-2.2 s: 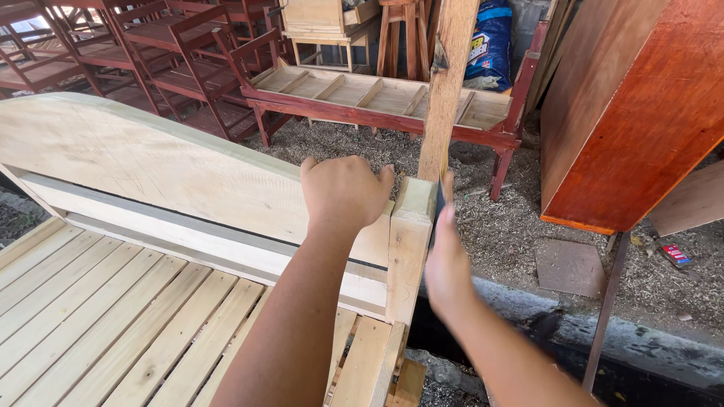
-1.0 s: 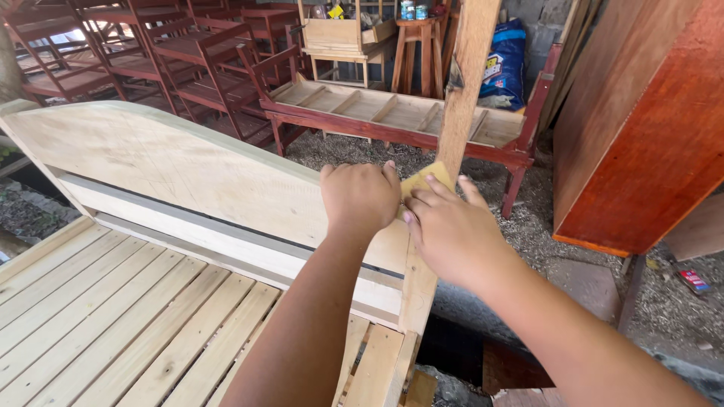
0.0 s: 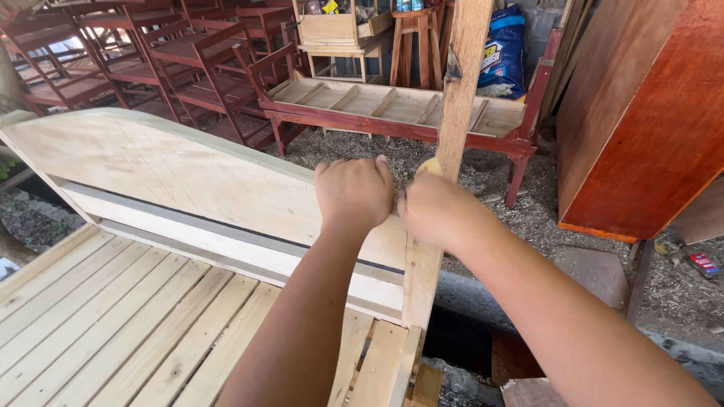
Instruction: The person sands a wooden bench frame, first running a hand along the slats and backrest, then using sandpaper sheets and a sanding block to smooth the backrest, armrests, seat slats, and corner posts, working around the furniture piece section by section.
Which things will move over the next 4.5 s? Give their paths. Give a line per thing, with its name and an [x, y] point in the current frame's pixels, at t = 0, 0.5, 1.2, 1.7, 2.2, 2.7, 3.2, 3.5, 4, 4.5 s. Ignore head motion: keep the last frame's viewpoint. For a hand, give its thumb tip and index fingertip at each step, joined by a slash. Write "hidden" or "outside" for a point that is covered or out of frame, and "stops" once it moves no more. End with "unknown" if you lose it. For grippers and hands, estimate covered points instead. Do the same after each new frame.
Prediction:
folded yellow-backed black sandpaper: [429, 170] [426, 175] [413, 176] [448, 182] [460, 193] [426, 168] [427, 157] [418, 164] [426, 174] [410, 200]
left hand: [380, 159]/[371, 191] [382, 158]/[371, 189] [382, 158]/[371, 190] [382, 158]/[371, 187] [382, 158]/[371, 190] [384, 157]/[371, 186] [382, 158]/[371, 188] [379, 156]/[371, 187] [410, 182]/[426, 155] [402, 233]/[423, 195]
right hand: [405, 203]/[417, 215] [401, 196]/[408, 204] [416, 193]/[413, 185] [455, 174]/[452, 182] [464, 173]/[455, 179] [446, 172]/[429, 165] [431, 190]/[414, 168] [414, 194]/[400, 176] [414, 223]/[408, 203] [504, 177]/[476, 176]

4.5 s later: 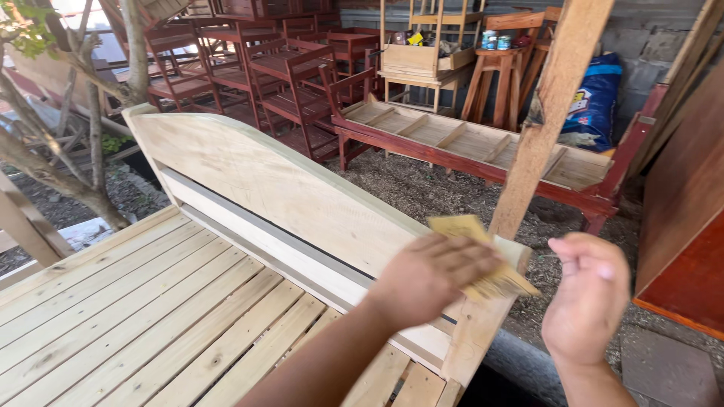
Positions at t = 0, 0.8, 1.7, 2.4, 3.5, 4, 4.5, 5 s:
folded yellow-backed black sandpaper: [481, 258] [437, 232] [404, 262] [452, 279] [451, 248] [375, 213] [387, 228] [351, 215]
left hand: [465, 290]/[496, 256] [432, 268]/[451, 244] [409, 279]/[405, 230] [475, 301]/[459, 270] [484, 281]/[468, 251] [396, 230]/[380, 206] [406, 249]/[396, 218] [379, 227]/[371, 195]
right hand: [602, 261]/[564, 251] [576, 240]/[539, 212] [557, 226]/[521, 208] [522, 224]/[506, 216] [512, 219]/[500, 212] [485, 228]/[479, 222] [412, 183]/[401, 193] [375, 189]/[384, 172]

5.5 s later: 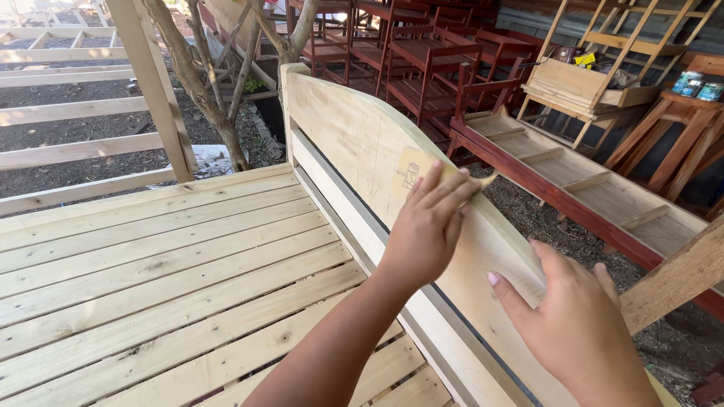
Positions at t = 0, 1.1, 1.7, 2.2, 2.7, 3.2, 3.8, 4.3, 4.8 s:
folded yellow-backed black sandpaper: [428, 175] [433, 235] [449, 275] [418, 243] [426, 270] [406, 252] [405, 248] [419, 238] [473, 302]
left hand: [450, 190]/[458, 167] [452, 260]/[449, 224] [456, 289]/[452, 252] [418, 250]/[410, 231] [423, 265]/[435, 262] [426, 274]/[448, 276] [420, 260]/[442, 270] [426, 255]/[418, 239] [477, 318]/[471, 278]
right hand: [497, 279]/[543, 248] [506, 220]/[510, 223] [508, 216]/[520, 224] [503, 223]/[522, 219] [500, 222]/[524, 217] [498, 228]/[526, 221] [497, 226]/[525, 221] [502, 231]/[527, 223] [505, 235]/[531, 217]

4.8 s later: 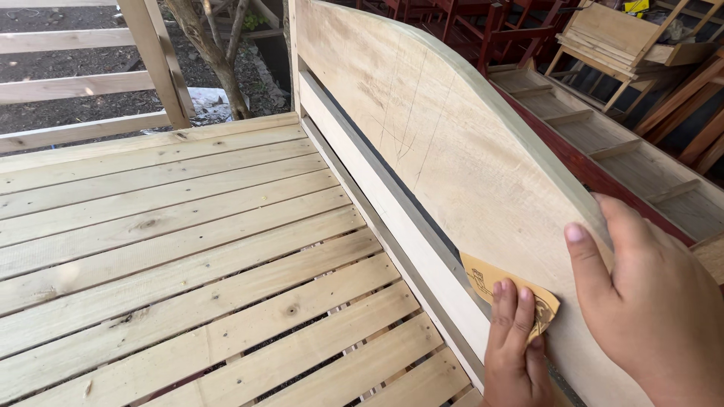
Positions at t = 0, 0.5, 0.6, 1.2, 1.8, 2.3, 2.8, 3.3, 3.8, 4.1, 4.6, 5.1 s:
folded yellow-backed black sandpaper: [509, 294] [419, 148] [472, 234] [499, 255] [477, 147] [521, 376] [533, 388] [531, 397] [433, 290] [511, 374] [452, 309] [402, 260]
left hand: [512, 311]/[509, 266] [442, 174]/[434, 138] [484, 258]/[483, 215] [516, 296]/[531, 241] [503, 176]/[501, 131] outside outside outside [474, 318]/[483, 317] outside [492, 351]/[494, 361] [445, 278]/[450, 272]
right hand: [574, 225]/[605, 202] [576, 240]/[608, 210] [568, 234]/[606, 203] [562, 230]/[608, 207] [713, 273]/[664, 222] outside outside outside outside outside outside outside

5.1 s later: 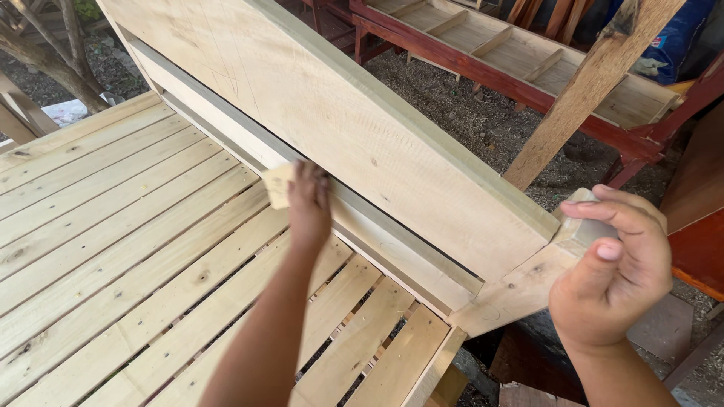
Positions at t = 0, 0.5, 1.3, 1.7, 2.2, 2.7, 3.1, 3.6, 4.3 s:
folded yellow-backed black sandpaper: [285, 184] [354, 233] [479, 279] [479, 264] [473, 254] [470, 245] [360, 228] [332, 221] [258, 175]
left hand: [329, 186]/[334, 180] [411, 238]/[415, 229] [481, 278]/[474, 251] [526, 289]/[478, 262] [487, 267]/[465, 237] [485, 262]/[466, 237] [410, 225]/[403, 200] [378, 210]/[379, 192] [293, 151]/[290, 142]
right hand: [604, 241]/[579, 217] [604, 224]/[577, 210] [560, 205]/[564, 199] [562, 202]/[564, 192] [558, 192]/[561, 183] [549, 190]/[556, 175] [550, 196]/[558, 181] [551, 208]/[566, 200] [523, 253]/[596, 229]

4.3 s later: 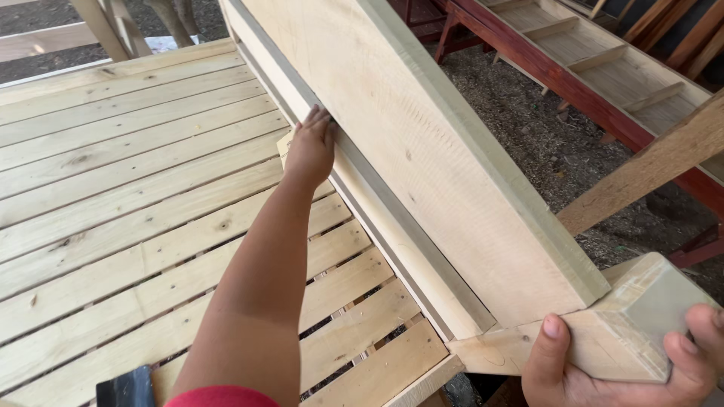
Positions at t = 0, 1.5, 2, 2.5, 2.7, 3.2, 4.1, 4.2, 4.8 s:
folded yellow-backed black sandpaper: [294, 145] [373, 193] [381, 215] [367, 220] [403, 267] [415, 259] [465, 298] [428, 264] [474, 313]
left hand: [334, 128]/[335, 119] [387, 213]/[382, 194] [399, 239]/[397, 234] [379, 235]/[397, 232] [404, 265]/[416, 256] [421, 266]/[412, 248] [477, 321]/[452, 297] [458, 298]/[440, 283] [484, 324]/[459, 291]
right hand: [553, 318]/[664, 324] [558, 308]/[667, 318] [559, 308]/[671, 318] [560, 313]/[677, 324] [560, 315]/[674, 326] [564, 313]/[672, 331] [560, 285]/[669, 306] [560, 285]/[657, 306] [563, 282]/[648, 294]

